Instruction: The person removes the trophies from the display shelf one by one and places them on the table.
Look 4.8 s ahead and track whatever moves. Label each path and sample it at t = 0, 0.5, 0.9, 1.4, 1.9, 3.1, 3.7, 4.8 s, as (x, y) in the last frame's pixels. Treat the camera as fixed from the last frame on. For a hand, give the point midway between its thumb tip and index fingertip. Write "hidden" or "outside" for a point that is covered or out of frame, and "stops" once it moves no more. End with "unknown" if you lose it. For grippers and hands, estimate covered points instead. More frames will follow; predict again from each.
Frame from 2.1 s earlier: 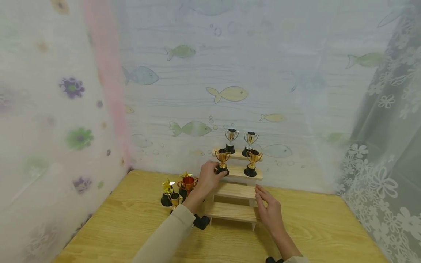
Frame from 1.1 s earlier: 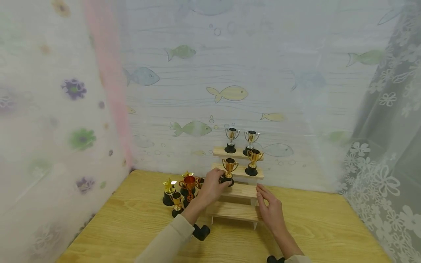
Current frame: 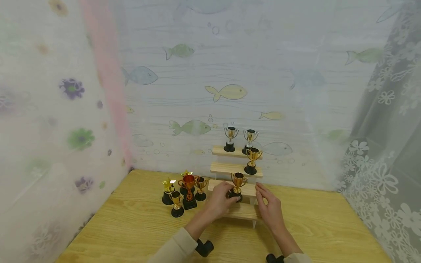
small gold trophy cup: (237, 187) (244, 196) (246, 204) (249, 212) (252, 222) (251, 236) stops
left hand: (236, 193) (243, 203) (245, 211) (247, 220) (250, 230) (249, 243) (245, 238) (239, 184)

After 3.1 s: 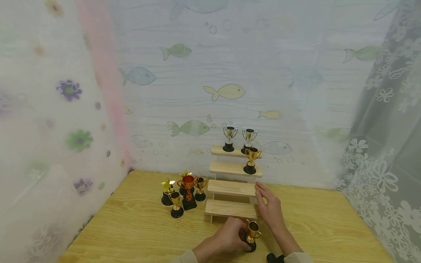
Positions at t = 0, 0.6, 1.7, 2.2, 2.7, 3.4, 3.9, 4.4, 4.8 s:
left hand: (249, 243) (245, 238) (238, 183) (244, 168) (245, 166) (249, 167) (250, 167) (249, 167) (246, 169)

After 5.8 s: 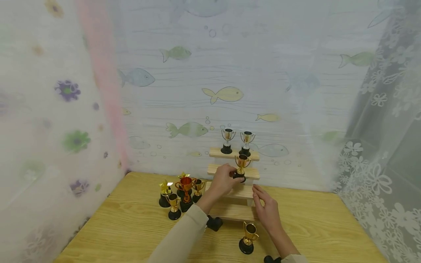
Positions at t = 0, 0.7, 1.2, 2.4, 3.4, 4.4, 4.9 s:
small gold trophy cup: (241, 168) (239, 173) (238, 178) (231, 194) (230, 213) (231, 230) (231, 234)
left hand: (240, 176) (238, 181) (237, 184) (230, 203) (229, 220) (228, 239) (228, 243)

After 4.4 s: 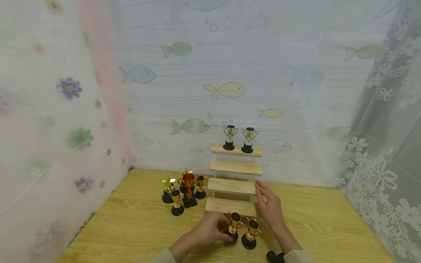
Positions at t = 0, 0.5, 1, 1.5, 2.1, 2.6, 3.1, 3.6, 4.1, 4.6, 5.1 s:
left hand: (231, 234) (230, 238) (230, 240) (229, 239) (222, 229) (220, 205) (222, 185) (225, 171) (228, 158) (228, 148) (228, 144)

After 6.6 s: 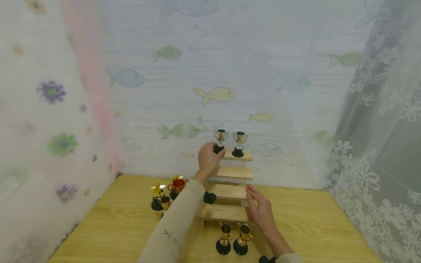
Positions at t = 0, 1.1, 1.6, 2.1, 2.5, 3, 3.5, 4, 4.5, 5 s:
small silver trophy cup: (220, 141) (220, 142) (219, 144) (219, 146) (218, 149) (216, 156) (216, 162) (216, 165) (214, 170) (214, 176)
left hand: (219, 147) (220, 149) (220, 153) (219, 154) (218, 156) (218, 163) (216, 168) (215, 171) (214, 176) (215, 182)

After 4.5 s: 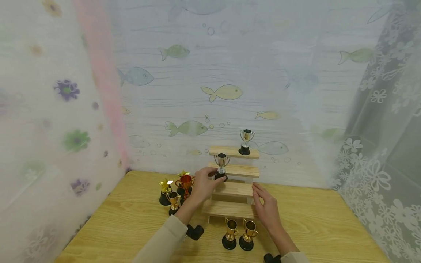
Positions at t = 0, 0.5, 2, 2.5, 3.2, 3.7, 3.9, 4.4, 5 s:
small silver trophy cup: (221, 167) (220, 173) (219, 187) (217, 194) (212, 206) (211, 217) (210, 220) (210, 227) (210, 231)
left hand: (221, 173) (221, 179) (218, 194) (217, 201) (212, 214) (211, 225) (210, 228) (209, 235) (208, 239)

